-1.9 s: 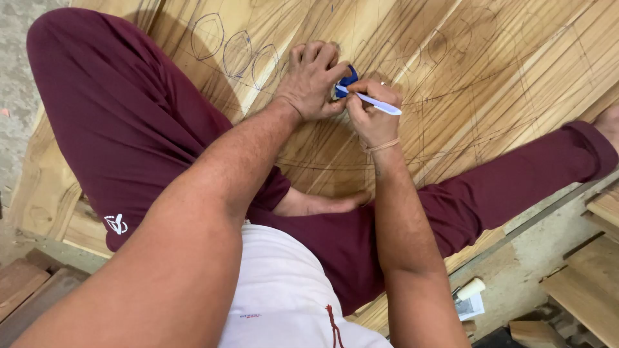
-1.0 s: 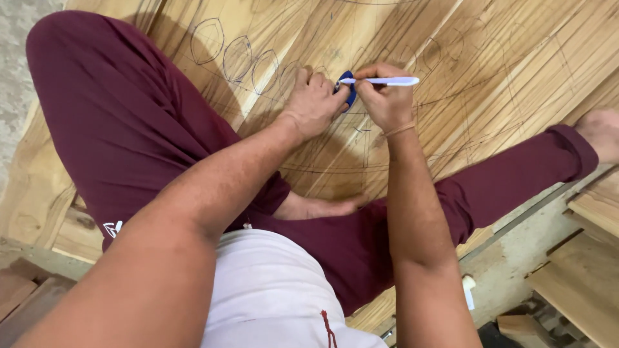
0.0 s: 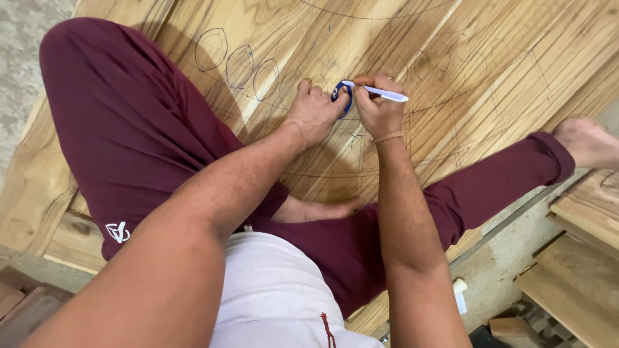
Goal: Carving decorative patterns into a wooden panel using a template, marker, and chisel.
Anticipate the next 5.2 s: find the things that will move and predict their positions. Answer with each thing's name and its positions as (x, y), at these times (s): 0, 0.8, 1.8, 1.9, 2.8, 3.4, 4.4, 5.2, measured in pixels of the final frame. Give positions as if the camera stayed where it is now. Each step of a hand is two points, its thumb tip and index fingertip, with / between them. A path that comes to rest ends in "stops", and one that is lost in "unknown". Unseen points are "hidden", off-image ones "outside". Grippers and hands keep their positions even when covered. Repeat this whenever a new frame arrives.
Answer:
lavender ballpoint pen: (376, 91) (373, 119) (366, 122) (368, 123) (372, 123) (371, 122) (448, 133) (440, 120)
blue leaf-shaped template: (342, 99) (346, 99) (344, 99) (345, 97) (344, 98) (346, 101) (363, 104) (363, 99)
left hand: (328, 113)/(343, 92) (332, 113)/(339, 100) (337, 99)/(340, 93) (338, 99)/(339, 94) (339, 100)/(340, 95) (329, 103)/(341, 97) (357, 120)/(361, 93) (360, 114)/(362, 89)
right hand: (359, 86)/(356, 83) (357, 112)/(355, 110) (351, 114)/(349, 112) (355, 115)/(352, 114) (357, 119)/(354, 117) (356, 116)/(351, 110) (428, 121)/(426, 119) (419, 110)/(418, 108)

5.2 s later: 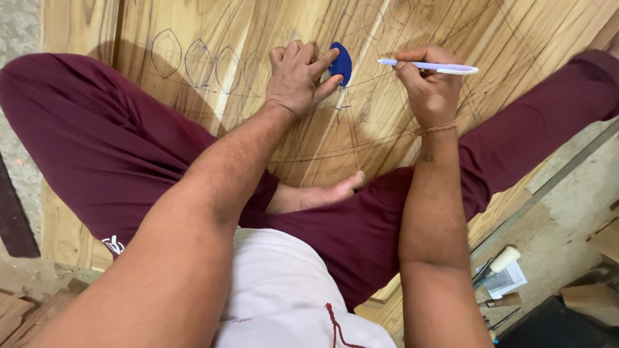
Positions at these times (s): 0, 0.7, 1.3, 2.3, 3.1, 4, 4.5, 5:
lavender ballpoint pen: (428, 66) (424, 65) (422, 67) (421, 67) (384, 65) (374, 60) (377, 62) (378, 79)
right hand: (401, 60)/(399, 57) (397, 60)/(395, 58) (397, 61)/(394, 60) (395, 62)/(392, 61) (363, 57)/(361, 47) (357, 54)/(354, 43) (360, 55)/(356, 46) (363, 71)/(361, 67)

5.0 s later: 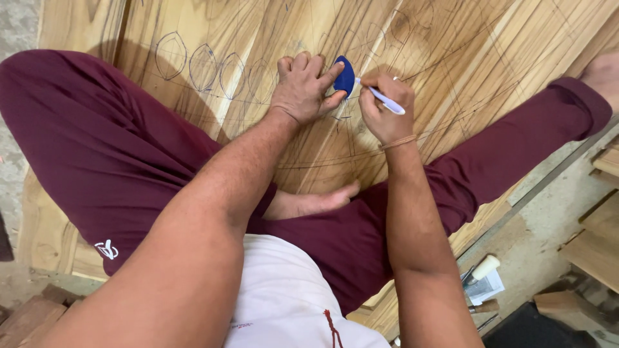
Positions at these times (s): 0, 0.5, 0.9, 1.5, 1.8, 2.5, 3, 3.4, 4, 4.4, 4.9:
lavender ballpoint pen: (381, 97) (379, 98) (379, 94) (385, 78) (371, 73) (372, 70) (364, 84) (356, 83) (360, 85) (373, 83) (366, 86)
left hand: (343, 97)/(340, 65) (343, 97)/(341, 65) (344, 97)/(340, 64) (343, 98)/(340, 65) (340, 98)/(337, 65) (340, 98)/(338, 64) (338, 92)/(336, 62) (337, 91)/(334, 58) (335, 89)/(334, 59) (336, 92)/(334, 60) (319, 70)/(335, 59)
right hand: (366, 88)/(365, 84) (365, 94)/(364, 93) (361, 94)/(361, 93) (365, 66)/(365, 66) (351, 64)/(350, 61) (354, 60)/(353, 57) (347, 76)/(345, 72) (342, 75)/(342, 69) (345, 81)/(343, 78) (355, 75)/(350, 73) (347, 83)/(344, 82)

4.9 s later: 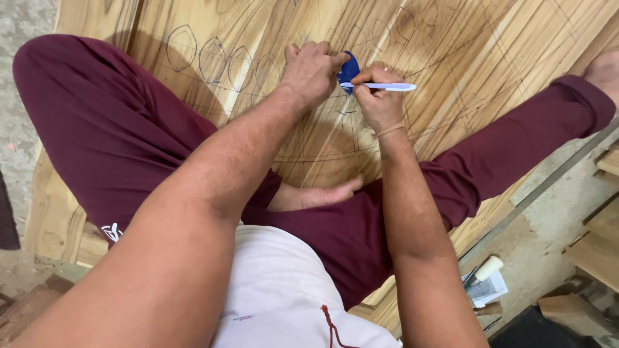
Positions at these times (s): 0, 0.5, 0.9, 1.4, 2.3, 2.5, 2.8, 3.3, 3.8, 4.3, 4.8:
lavender ballpoint pen: (378, 86) (376, 88) (378, 89) (376, 87) (407, 88) (428, 89) (518, 125) (468, 102) (463, 103) (461, 102) (446, 98)
blue leaf-shaped template: (349, 72) (349, 73) (347, 73) (349, 74) (354, 76) (355, 76) (363, 77) (380, 81) stops
left hand: (330, 69)/(347, 58) (337, 71)/(347, 60) (335, 71)/(345, 59) (340, 74)/(347, 62) (343, 74)/(353, 64) (344, 77)/(354, 63) (355, 87)/(360, 65) (370, 89)/(377, 69) (374, 94)/(374, 66) (374, 96)/(373, 69) (376, 96)/(378, 67)
right hand: (358, 83)/(355, 82) (357, 86)/(356, 85) (358, 88)/(359, 88) (358, 86)/(355, 84) (379, 86)/(376, 85) (408, 82)/(402, 74) (490, 108)/(487, 101) (447, 87)/(444, 82) (443, 90)/(440, 84) (441, 89)/(437, 84) (424, 87)/(420, 81)

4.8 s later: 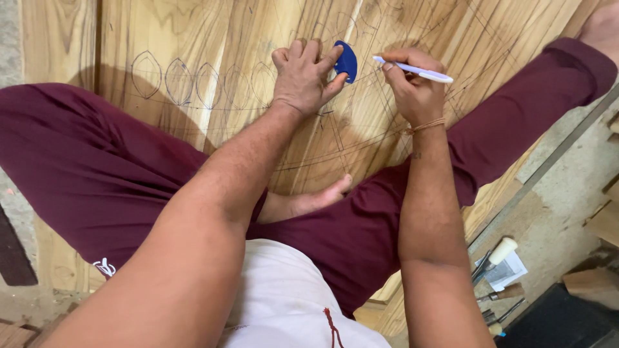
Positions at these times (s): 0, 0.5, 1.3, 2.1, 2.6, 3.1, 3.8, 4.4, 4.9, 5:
lavender ballpoint pen: (414, 70) (407, 69) (376, 51) (378, 50) (368, 53) (368, 53) (377, 66) (375, 65) (385, 51) (393, 52)
left hand: (344, 81)/(339, 49) (343, 80)/(337, 49) (343, 78)/(334, 50) (343, 82)/(335, 50) (342, 80)/(332, 48) (342, 79)/(331, 49) (339, 76)/(325, 49) (343, 77)/(323, 58) (343, 76)/(329, 54) (344, 77)/(329, 57)
right hand: (388, 62)/(382, 56) (383, 63)/(376, 58) (353, 46)/(351, 40) (356, 44)/(351, 39) (348, 48)/(344, 41) (349, 48)/(345, 41) (359, 64)/(355, 63) (356, 71)/(354, 72) (366, 48)/(361, 49) (367, 44)/(362, 43)

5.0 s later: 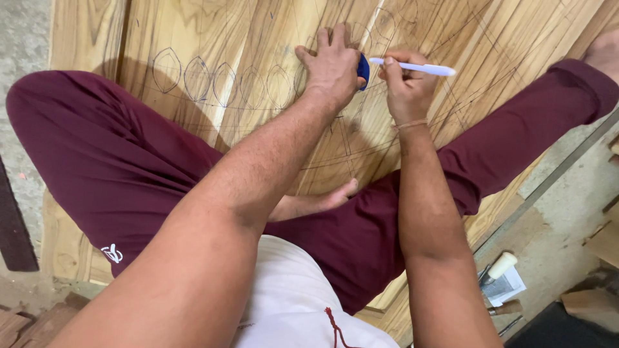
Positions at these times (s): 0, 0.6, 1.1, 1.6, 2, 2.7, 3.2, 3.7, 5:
lavender ballpoint pen: (413, 67) (390, 78) (381, 84) (384, 85) (388, 84) (398, 80) stops
left hand: (362, 88)/(349, 68) (362, 88)/(361, 53) (353, 71)/(359, 52) (354, 72)/(362, 53) (355, 83)/(363, 48) (366, 87)/(366, 49) (352, 67)/(359, 62) stops
right hand: (388, 58)/(384, 57) (371, 72)/(369, 66) (371, 72)/(369, 64) (374, 73)/(373, 64) (373, 79)/(373, 75) (379, 73)/(376, 71) (374, 76)/(369, 73) (375, 80)/(373, 82) (376, 83)/(374, 80)

